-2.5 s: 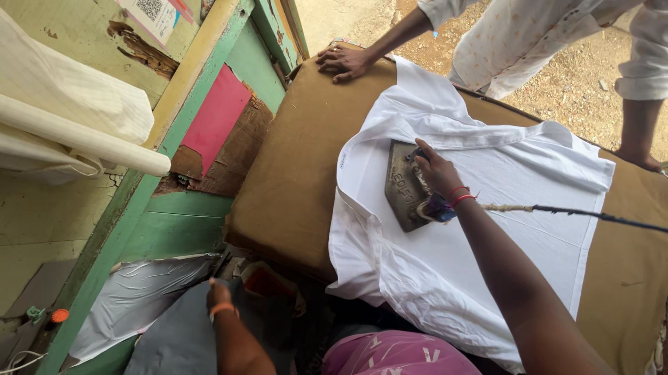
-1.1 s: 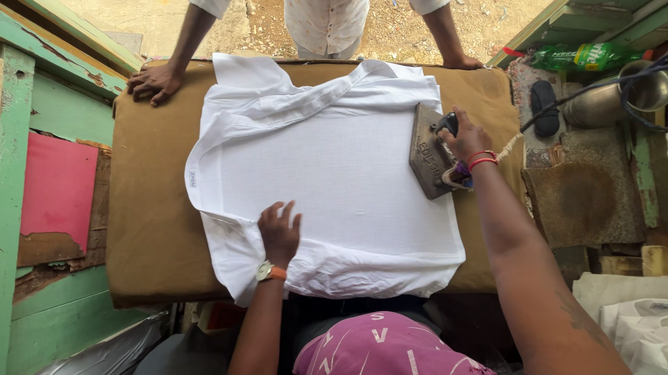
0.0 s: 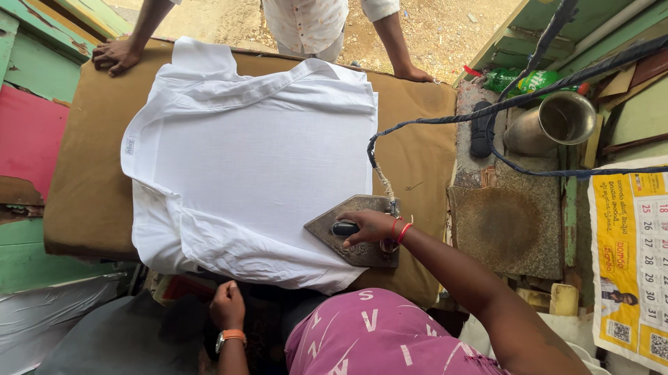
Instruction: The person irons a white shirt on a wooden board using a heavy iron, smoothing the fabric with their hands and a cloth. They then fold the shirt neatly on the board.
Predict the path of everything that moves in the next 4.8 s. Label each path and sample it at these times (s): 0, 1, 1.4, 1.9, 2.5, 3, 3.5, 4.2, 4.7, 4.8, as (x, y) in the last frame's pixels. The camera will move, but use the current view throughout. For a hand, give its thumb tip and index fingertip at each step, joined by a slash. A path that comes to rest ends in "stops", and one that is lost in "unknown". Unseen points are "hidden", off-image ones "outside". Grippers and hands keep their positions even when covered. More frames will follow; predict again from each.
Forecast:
heavy metal iron: (355, 231) (502, 252) stops
white shirt: (254, 172) (254, 172) (254, 172) (262, 172) (237, 180) (245, 172) (242, 155) (238, 153) (243, 153) (245, 155)
left hand: (234, 281)/(232, 281) (181, 275)/(178, 282) (203, 315)/(201, 325) (218, 327)/(221, 331) (101, 254)/(96, 245) (159, 161)/(155, 162) (156, 139)/(152, 142) (145, 134)/(142, 138) (207, 232)/(201, 227) (212, 250)/(210, 242)
right hand: (347, 245)/(338, 218) (475, 205)/(476, 200) (430, 181)/(431, 181) (364, 253)/(373, 248) (371, 216)/(379, 221) (286, 295)/(296, 300) (356, 181)/(359, 174) (350, 151)/(351, 156) (367, 222)/(370, 235) (366, 233)/(371, 245)

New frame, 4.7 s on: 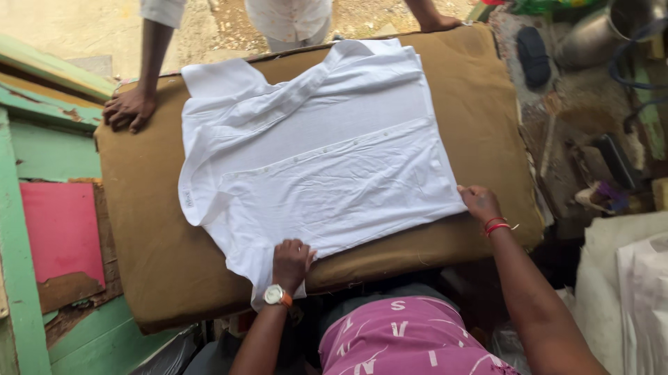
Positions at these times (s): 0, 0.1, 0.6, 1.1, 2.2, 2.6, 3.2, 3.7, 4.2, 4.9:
white shirt: (318, 161) (320, 162) (322, 159) (325, 160) (336, 159) (336, 155) (336, 152) (330, 163) (309, 172) (309, 172)
left hand: (311, 250)/(304, 248) (323, 266)/(318, 259) (318, 263)/(319, 263) (320, 265)/(317, 264) (246, 272)/(239, 279) (223, 243)/(238, 249) (215, 247)/(211, 255) (216, 203)/(208, 207) (261, 206)/(262, 199) (298, 202)/(281, 180)
right hand: (460, 189)/(465, 200) (462, 199)/(467, 209) (456, 212)/(468, 214) (464, 211)/(470, 218) (311, 263)/(301, 237) (312, 264)/(302, 239) (311, 262)/(301, 235) (310, 199)/(313, 172) (309, 200)/(313, 172) (413, 164)/(424, 136)

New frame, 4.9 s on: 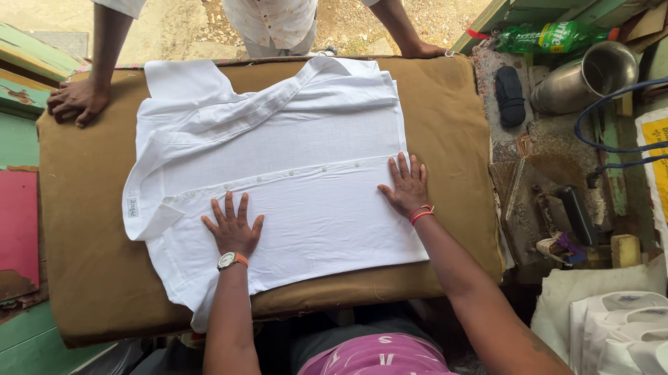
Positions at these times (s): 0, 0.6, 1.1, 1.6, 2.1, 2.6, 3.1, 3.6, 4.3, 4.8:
dark rolled cloth pad: (509, 97) (509, 97) (509, 97) (495, 96) (337, 185) (321, 266) (404, 226) (198, 244) (225, 200) (363, 176)
left hand: (262, 218)/(245, 195) (354, 255)/(340, 229) (368, 245)/(348, 223) (447, 261)/(437, 239) (280, 319)/(259, 306) (274, 325)/(250, 310) (245, 304)/(241, 299) (183, 266)/(168, 253) (207, 240)/(185, 217) (199, 246)/(158, 212)
right hand: (380, 186)/(392, 159) (402, 230)/(415, 206) (443, 227)/(457, 201) (487, 105)/(497, 73) (337, 210)/(324, 205) (330, 288)/(307, 292) (408, 249)/(388, 242) (202, 269)/(182, 259) (222, 219)/(206, 199) (359, 194)/(348, 176)

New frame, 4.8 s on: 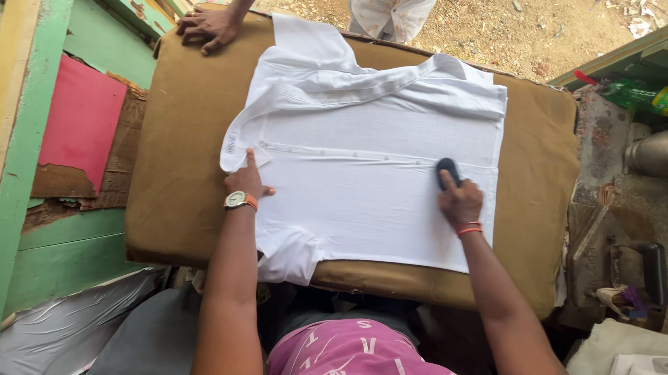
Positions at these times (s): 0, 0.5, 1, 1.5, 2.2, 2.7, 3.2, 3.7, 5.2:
heavy metal iron: (630, 277) (630, 277) (630, 277) (630, 277) (630, 277) (594, 229) (409, 233) (287, 187) (267, 201)
dark rolled cloth pad: (448, 177) (438, 202) (509, 215) (515, 180) (621, 136) (594, 143) stops
left hand: (273, 193)/(246, 148) (360, 224)/(354, 200) (380, 228)/(373, 204) (382, 197)/(372, 174) (474, 254)/(469, 229) (414, 235)/(399, 215) (267, 186)/(266, 182) (236, 146)/(232, 140) (234, 235)/(233, 242)
right hand: (446, 193)/(442, 172) (439, 219)/(444, 197) (505, 224)/(514, 205) (517, 196)/(517, 176) (602, 168)/(609, 155) (592, 226)/(594, 215) (395, 236)/(404, 222) (263, 202)/(282, 183) (253, 216)/(259, 198)

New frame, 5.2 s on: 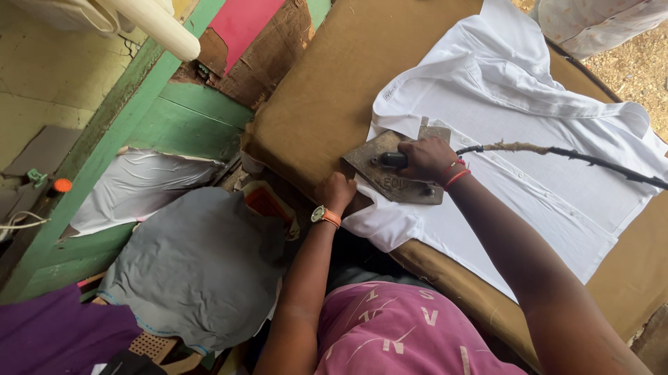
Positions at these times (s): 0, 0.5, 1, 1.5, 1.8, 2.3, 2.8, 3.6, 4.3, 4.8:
heavy metal iron: (400, 167) (432, 238) (505, 292) (478, 238) (472, 220) (468, 149) (467, 109) (490, 134) (560, 197) (581, 214)
left hand: (350, 181)/(343, 186) (379, 272)/(373, 276) (395, 244)/(393, 245) (399, 225)/(392, 224) (406, 122)/(413, 100) (396, 104)/(395, 89) (401, 102)/(400, 61) (396, 105)/(388, 57) (439, 132)/(450, 127) (442, 148)/(460, 139)
right hand: (395, 174)/(409, 160) (402, 185)/(379, 171) (463, 220)/(463, 190) (453, 232)/(473, 210) (444, 230)/(457, 225) (436, 176)/(446, 170) (429, 134)/(440, 131) (443, 144)/(450, 124) (501, 202)/(506, 191) (499, 190)/(496, 199)

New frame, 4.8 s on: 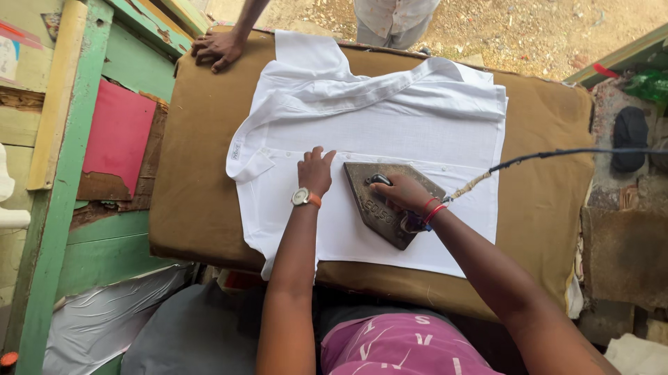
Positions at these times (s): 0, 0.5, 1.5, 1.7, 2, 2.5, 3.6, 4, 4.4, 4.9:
heavy metal iron: (390, 200) (380, 185) (392, 211) (421, 249) (432, 246) (435, 206) (480, 182) (485, 193) (511, 242) (491, 243)
left hand: (322, 171)/(332, 155) (339, 225)/(346, 218) (369, 276)/(371, 258) (358, 240)/(357, 224) (372, 204)/(363, 179) (372, 205)/(363, 180) (389, 227)/(380, 201) (483, 308)/(478, 272) (441, 311)/(433, 314) (360, 305)/(353, 301)
right hand: (372, 187)/(381, 193) (363, 165)/(375, 172) (384, 192)/(382, 173) (413, 240)/(419, 226) (425, 245)/(431, 241) (430, 201)/(438, 201) (488, 169)/(501, 153) (490, 184)/(504, 153) (511, 232)/(529, 203) (490, 238)/(503, 228)

